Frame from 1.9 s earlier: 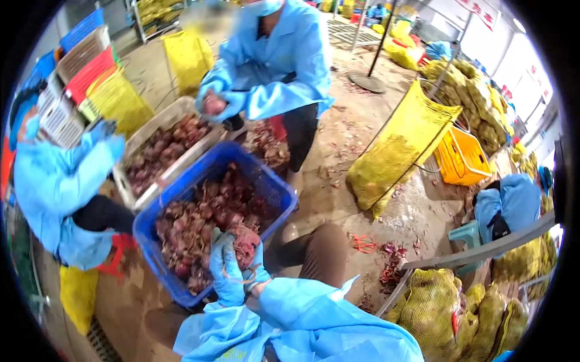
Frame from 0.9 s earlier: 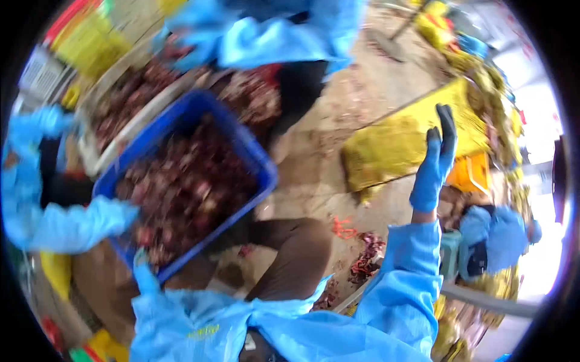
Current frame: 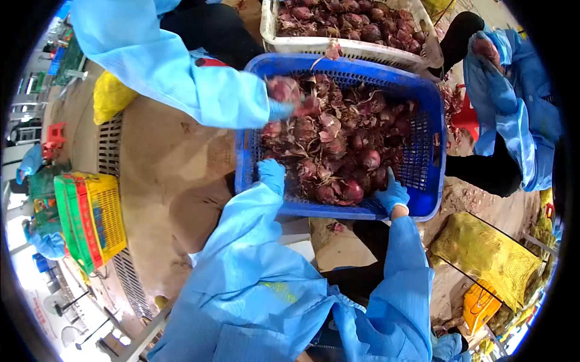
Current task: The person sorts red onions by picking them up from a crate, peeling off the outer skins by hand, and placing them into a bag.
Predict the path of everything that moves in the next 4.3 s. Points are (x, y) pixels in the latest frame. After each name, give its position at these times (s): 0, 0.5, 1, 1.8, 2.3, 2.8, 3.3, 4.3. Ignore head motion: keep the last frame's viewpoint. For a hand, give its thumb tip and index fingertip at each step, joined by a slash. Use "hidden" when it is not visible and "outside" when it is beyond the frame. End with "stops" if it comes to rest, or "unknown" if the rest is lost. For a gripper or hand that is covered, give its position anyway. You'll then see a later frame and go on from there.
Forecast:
red onion: hidden (288, 173) (306, 206) (420, 239) hidden hidden hidden hidden
red onion: (381, 178) (388, 170) (341, 205) (440, 243) hidden hidden hidden hidden
left hand: (277, 168)/(273, 166) (291, 186)/(289, 157) (290, 203)/(299, 178) (402, 284)/(424, 260) (250, 160)/(244, 142) (272, 181)/(266, 167) (287, 184)/(280, 181) (281, 162)/(292, 155)
right hand: (376, 193)/(390, 167) (382, 173)/(385, 162) (367, 210)/(332, 183) (443, 254)/(447, 226) unknown

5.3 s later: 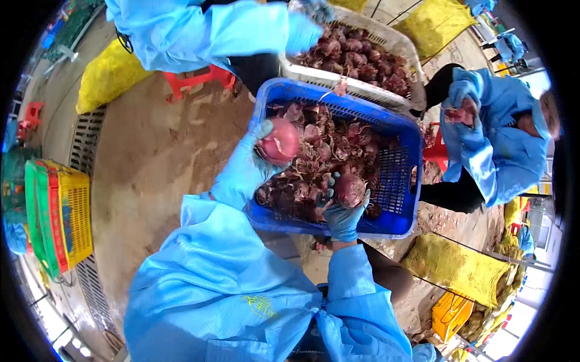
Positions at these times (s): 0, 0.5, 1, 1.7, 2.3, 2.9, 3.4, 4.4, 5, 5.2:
red onion: (278, 141) (341, 228) (477, 273) hidden hidden hidden hidden hidden hidden hidden
red onion: (350, 190) (369, 230) (476, 290) hidden hidden hidden hidden hidden hidden hidden
red onion: hidden hidden hidden hidden hidden (293, 132) (315, 169) (336, 211) (323, 214) (314, 216)
left hand: (266, 125)/(276, 126) (336, 244)/(332, 212) (311, 219)/(307, 194) (268, 194)/(260, 180) (290, 204)/(282, 203) (289, 205)/(283, 211) stops
right hand: (370, 190)/(342, 177) (387, 242)/(362, 204) (478, 295)/(479, 284) (507, 303)/(509, 300) (351, 234)/(347, 220) (290, 139)/(300, 122) (335, 168)/(313, 153) (355, 217)/(351, 191) (342, 222)/(337, 189) (332, 212)/(316, 199)

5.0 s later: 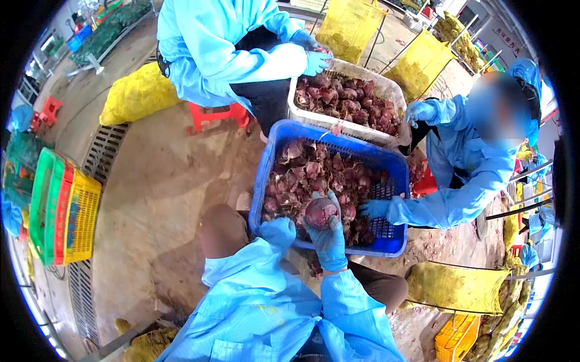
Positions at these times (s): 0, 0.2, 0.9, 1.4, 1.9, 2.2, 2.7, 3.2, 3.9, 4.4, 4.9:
red onion: (321, 214) (313, 225) hidden hidden hidden hidden hidden hidden hidden hidden hidden
red onion: hidden (348, 212) (348, 212) (344, 205) (339, 213) (325, 217) (318, 222) (328, 232) (319, 237) (284, 222) (301, 230)
left hand: (292, 222)/(287, 226) (291, 224)/(287, 229) (292, 223)/(286, 227) (291, 224)/(287, 227) (295, 224)/(288, 222) (323, 221)/(320, 201) (315, 224)/(319, 203) (323, 229)/(327, 209) (318, 229)/(320, 217) (279, 217)/(284, 214) (293, 215)/(303, 218)
right hand: (335, 217)/(331, 196) (329, 220)/(315, 212) (356, 206)/(359, 201) (352, 202)/(347, 200) (359, 211)/(336, 203) (338, 217)/(324, 211) (333, 229)/(324, 213) (338, 244)/(332, 223) (327, 241)/(323, 226) (352, 223)/(351, 216) (350, 205)/(350, 205)

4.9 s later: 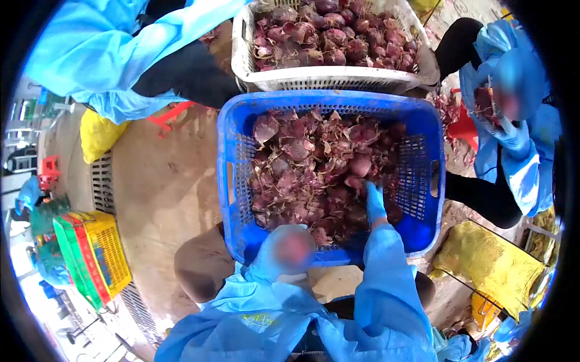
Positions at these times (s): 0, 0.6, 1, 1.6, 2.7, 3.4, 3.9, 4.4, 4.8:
red onion: (292, 247) (281, 275) (322, 311) hidden hidden hidden hidden hidden hidden
red onion: (361, 166) (325, 237) (347, 267) hidden hidden hidden hidden hidden hidden
red onion: hidden hidden hidden hidden hidden (374, 199) (414, 283) hidden hidden
left hand: (276, 232)/(290, 232) (287, 270)/(283, 246) (326, 325)/(326, 314) (274, 240)/(262, 223) (275, 236)/(269, 239) (277, 241)/(274, 239) (283, 237)/(276, 237) (273, 231)/(262, 229) (270, 232)/(264, 228)
right hand: (365, 179)/(367, 175) (351, 247)/(319, 226) (351, 277)/(329, 262) unknown

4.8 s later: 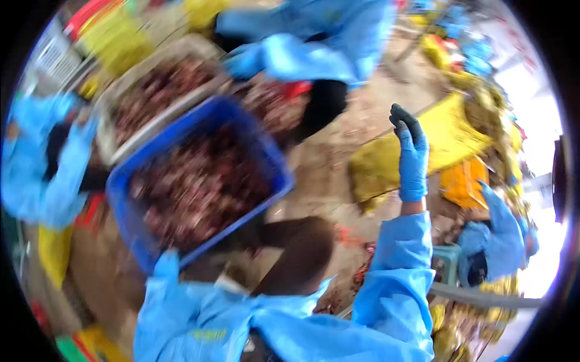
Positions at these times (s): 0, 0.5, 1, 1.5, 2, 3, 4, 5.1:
red onion: hidden hidden hidden hidden (162, 184) (188, 214) (189, 231) (225, 198)
left hand: (173, 251)/(173, 253) (174, 248)/(176, 252) (174, 248)/(176, 254) (173, 249)/(176, 256) (169, 185)/(156, 184) (179, 223)/(189, 216) (191, 241)/(175, 215) (158, 168)/(155, 163)
right hand: (397, 126)/(394, 111) (218, 205)/(227, 193) (206, 203)/(216, 201) (190, 228)/(191, 212) (217, 219)/(215, 212) (184, 222)/(183, 199) (192, 232)/(191, 209) (226, 212)/(220, 189)

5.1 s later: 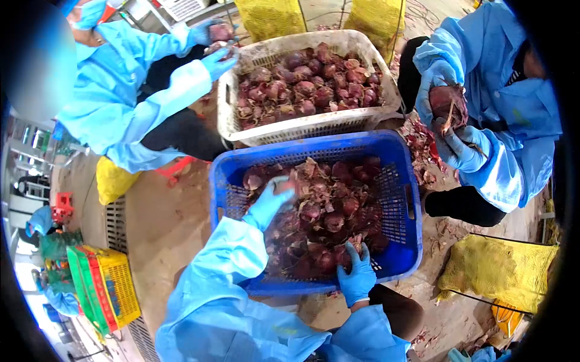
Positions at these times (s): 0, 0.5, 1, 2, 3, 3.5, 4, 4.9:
red onion: (349, 254) (348, 258) (349, 256) (423, 311) hidden hidden hidden hidden
red onion: hidden hidden hidden (271, 285) (279, 261) hidden hidden hidden
left hand: (291, 185)/(286, 175) (253, 173)/(250, 159) (267, 202)/(250, 194) (257, 287)/(271, 276) (263, 245)/(273, 248) (249, 227)/(253, 226) (319, 222)/(314, 204) (289, 277)/(303, 241)
right hand: (341, 266)/(349, 244) (341, 267)/(352, 247) (340, 262)/(352, 244) (444, 322)/(437, 298) (403, 327)/(407, 315) (348, 291)/(348, 280) (357, 262)/(357, 256) (335, 261)/(329, 247)

